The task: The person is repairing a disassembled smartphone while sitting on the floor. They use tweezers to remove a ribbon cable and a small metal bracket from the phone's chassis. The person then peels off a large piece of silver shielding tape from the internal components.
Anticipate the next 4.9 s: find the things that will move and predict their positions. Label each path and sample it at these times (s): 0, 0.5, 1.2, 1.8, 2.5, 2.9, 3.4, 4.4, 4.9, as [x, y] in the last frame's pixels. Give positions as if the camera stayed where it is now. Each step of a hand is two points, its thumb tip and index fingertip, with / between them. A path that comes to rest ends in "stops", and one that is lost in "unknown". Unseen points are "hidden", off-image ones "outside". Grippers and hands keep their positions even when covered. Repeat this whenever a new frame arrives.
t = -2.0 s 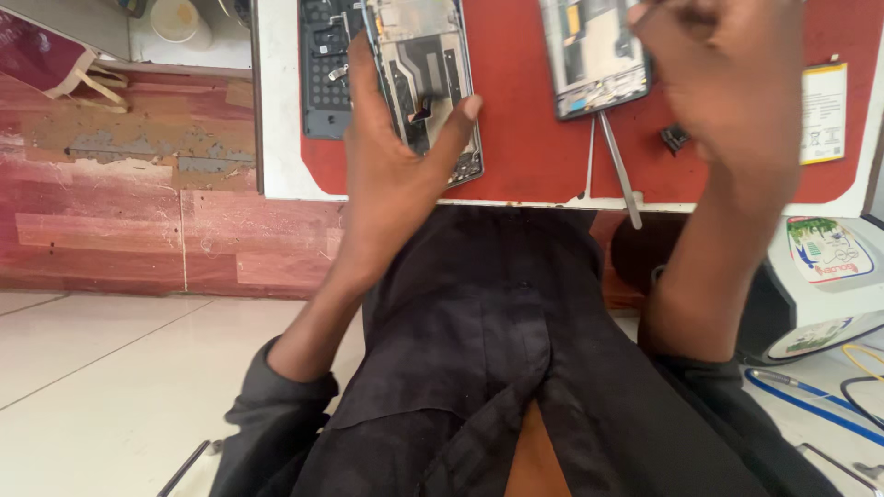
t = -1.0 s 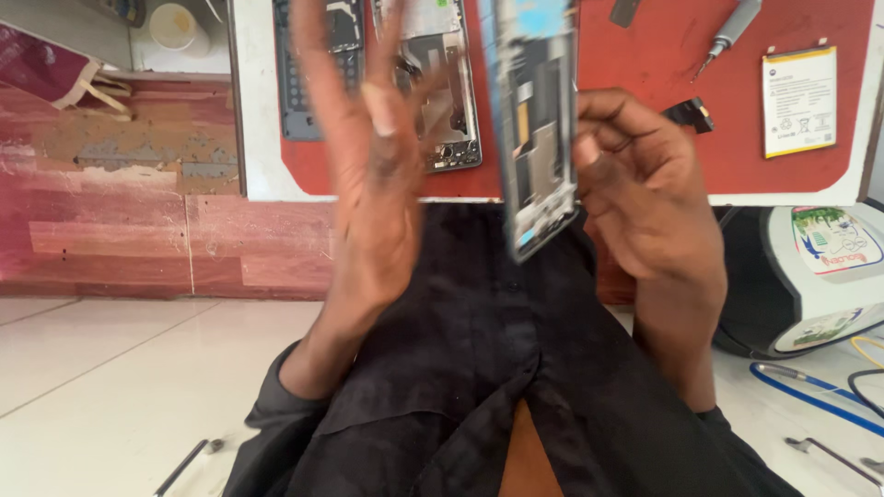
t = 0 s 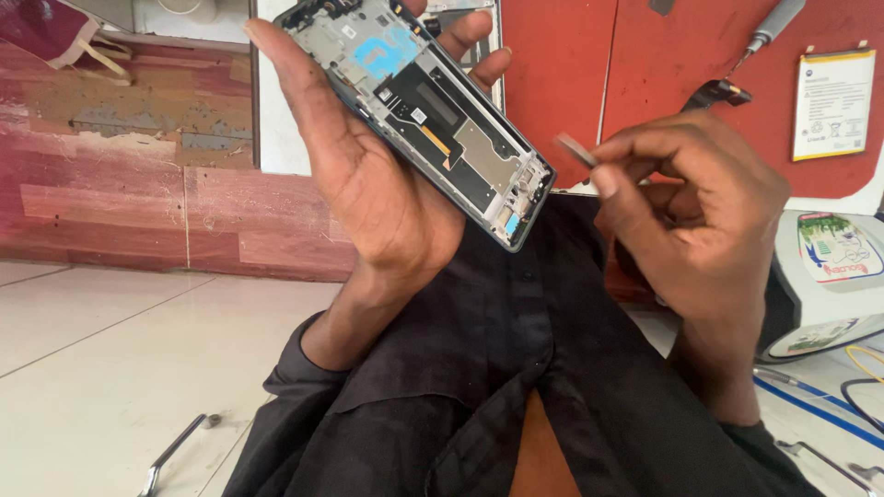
phone chassis with blue patch: [421, 117] [420, 118] [427, 124] [452, 131] [454, 137] [513, 112] [521, 104] [514, 117] [514, 119]
metal tweezers: [586, 156] [604, 187] [585, 174] [526, 173] [588, 142] [693, 99] [628, 198] [591, 210] [594, 211]
left hand: [287, 78]/[339, 5] [304, 112]/[318, 17] [373, 117]/[284, 60] [359, 102]/[410, 17] [369, 86]/[477, 53] [471, 23]/outside [502, 29]/[539, 11] [516, 61]/[528, 37] [521, 64]/[547, 70]
right hand: [604, 167]/[609, 152] [579, 178]/[603, 165] [553, 174]/[570, 152] [544, 184]/[551, 164] [607, 143]/[617, 131] [662, 122]/[672, 107] [593, 172]/[602, 161] [582, 197]/[596, 176] [583, 193]/[599, 174]

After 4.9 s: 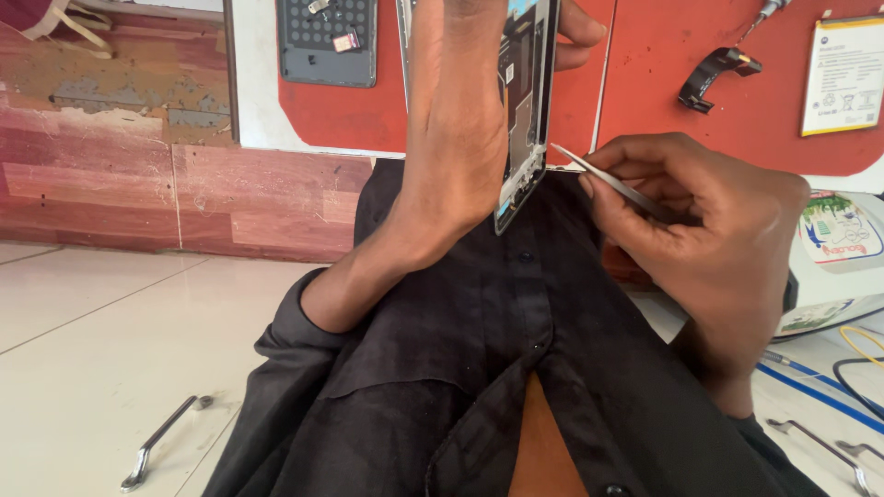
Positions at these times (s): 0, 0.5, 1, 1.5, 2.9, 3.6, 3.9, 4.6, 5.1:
phone chassis with blue patch: hidden hidden hidden hidden hidden [580, 67] [588, 76] [593, 24] [575, 15]
metal tweezers: [615, 184] [604, 187] [603, 191] [583, 181] [657, 102] [768, 67] [689, 85] [596, 107] [495, 173]
thin dark flex strip: hidden hidden hidden hidden [611, 82] [657, 49] [677, 34] [582, 48] [473, 133]
left hand: [533, 17]/[562, 25] [484, 2]/[555, 24] [481, 10]/[547, 38] [524, 22]/[527, 36] [490, 24]/[549, 19] [591, 3]/outside outside [529, 20]/outside outside
right hand: [594, 168]/[612, 147] [577, 175]/[588, 154] [573, 175]/[584, 155] [566, 170]/[570, 150] [669, 111]/[660, 112] [771, 103]/[756, 86] [704, 105]/[705, 82] [616, 110]/[621, 97] [517, 188]/[509, 165]

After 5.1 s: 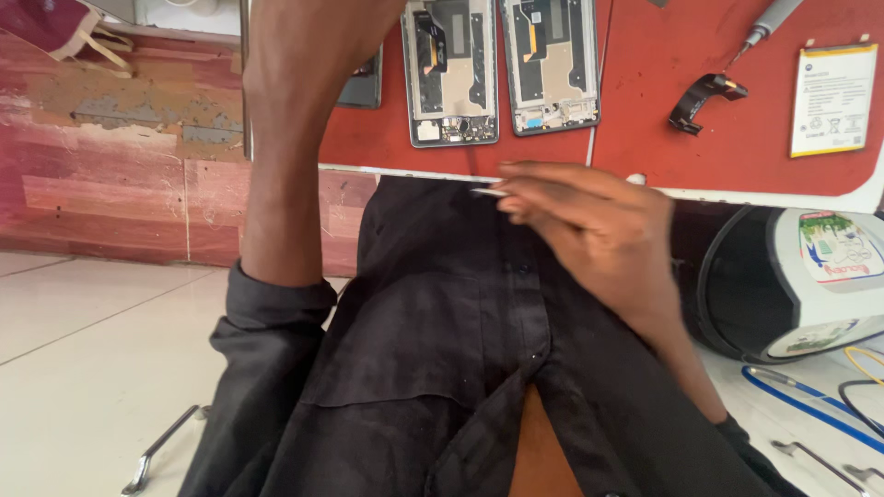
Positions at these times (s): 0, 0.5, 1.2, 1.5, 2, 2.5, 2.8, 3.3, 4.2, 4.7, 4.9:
phone chassis with black ribbon cable: [450, 55] [455, 58] [481, 64] [489, 72] [492, 83] [497, 79] [501, 80] [509, 76] stops
metal tweezers: [490, 192] [476, 186] [496, 204] [519, 211] [559, 166] [545, 155] [544, 151] [545, 146] stops
thin dark flex strip: [470, 155] [459, 131] [470, 158] [491, 162] [546, 127] [527, 114] [527, 115] [531, 80] hidden hidden hidden
left hand: [357, 26]/[356, 21] [382, 9]/[365, 25] outside [420, 24]/[487, 4] [494, 130]/outside [516, 108]/[462, 3] [516, 101]/outside [526, 97]/[494, 18] [523, 100]/[497, 20] [516, 86]/[485, 6] [513, 95]/[483, 14]
right hand: [511, 207]/[503, 185] [491, 202]/[489, 184] [504, 212]/[501, 191] [531, 215]/[529, 194] [590, 166]/[583, 158] [559, 151]/[564, 139] [563, 144]/[565, 137] [568, 140]/[565, 130] [569, 139]/[562, 128] stops

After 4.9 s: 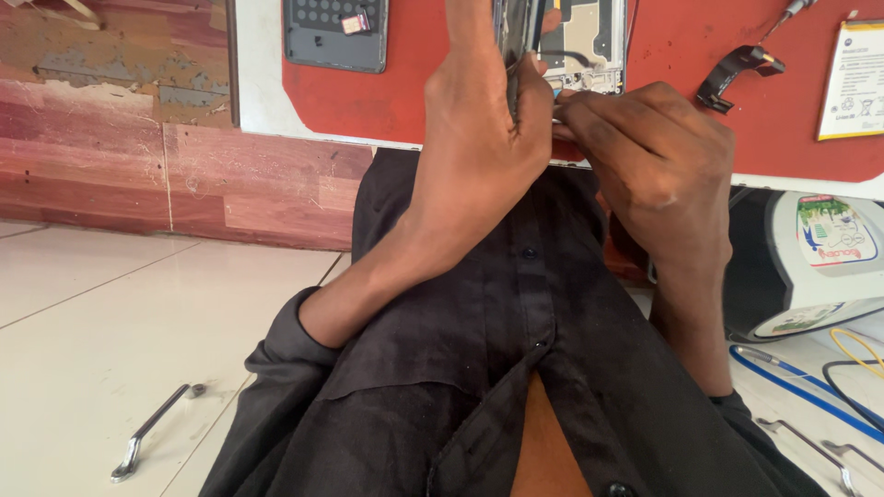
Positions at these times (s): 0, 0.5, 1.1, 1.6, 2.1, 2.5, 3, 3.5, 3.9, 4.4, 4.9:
left hand: [525, 65]/outside [531, 63]/outside [534, 58]/outside [531, 57]/outside [535, 55]/outside [531, 57]/outside [538, 51]/[521, 15] [524, 46]/[511, 19] [540, 50]/[530, 21] [528, 63]/[529, 21] [536, 48]/[530, 18]
right hand: [582, 118]/[575, 100] [577, 118]/[576, 105] [572, 115]/[575, 105] [573, 113]/[573, 99] [574, 115]/[577, 103] [577, 115]/[577, 102] [580, 124]/[575, 104] [573, 128]/[574, 107] stops

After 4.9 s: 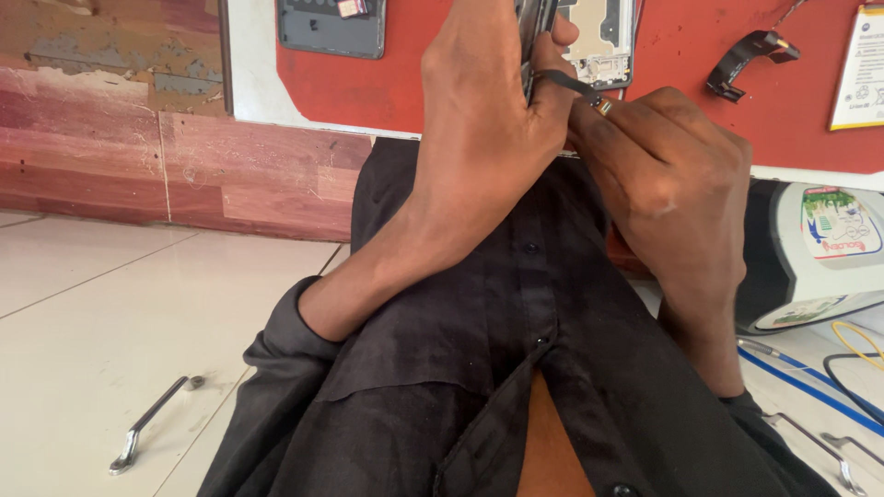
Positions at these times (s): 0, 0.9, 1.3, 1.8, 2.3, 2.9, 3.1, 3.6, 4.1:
phone chassis with black ribbon cable: [535, 30] [528, 35] [513, 40] [506, 45] [503, 45] [506, 46] [510, 46] [522, 66] [535, 70]
metal tweezers: hidden [566, 130] [655, 119] [597, 90] [594, 94] [589, 91] [591, 84] [608, 86] [584, 51]
left hand: [547, 42]/[542, 10] [546, 42]/[544, 20] [545, 42]/[546, 16] [540, 29]/[531, 6] [541, 29]/outside [550, 41]/[510, 5] [560, 31]/[513, 5] [495, 22]/[515, 1] [513, 18]/[531, 10]
right hand: [581, 128]/[585, 108] [585, 142]/[586, 117] [603, 103]/[616, 90] [562, 104]/[563, 87] [558, 108]/[566, 91] [547, 100]/[553, 76] [545, 100]/[553, 83] [575, 84]/[567, 65] [550, 77]/[552, 54]

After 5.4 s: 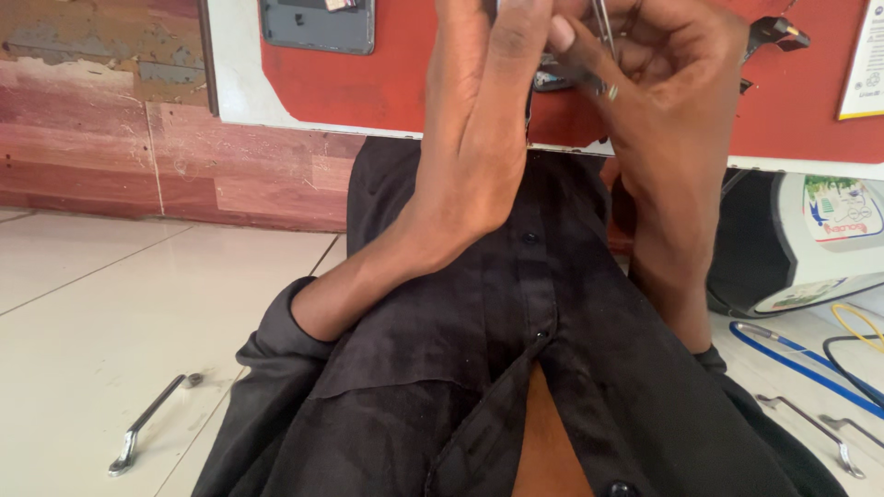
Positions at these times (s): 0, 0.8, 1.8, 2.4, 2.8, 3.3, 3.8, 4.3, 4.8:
phone chassis with black ribbon cable: [529, 90] [520, 17] [533, 75] [534, 81] [528, 81] [523, 82] [530, 85] [511, 92] [520, 95]
metal tweezers: [605, 30] [617, 22] [600, 55] [603, 59] [588, 67] [603, 72] [587, 58] [607, 83] [611, 82]
left hand: [518, 4]/[541, 27] [539, 51]/[558, 1] [512, 19]/outside [503, 25]/outside [498, 17]/outside [475, 34]/[507, 3] [517, 38]/outside [538, 103]/[494, 31] [416, 118]/[419, 40]
right hand: [554, 28]/[561, 4] outside/[589, 17] [551, 70]/[559, 23] [548, 88]/[563, 37] [528, 121]/[558, 52] [544, 124]/[568, 50] [538, 128]/[551, 44] [588, 138]/[583, 102] [588, 145]/[583, 108]

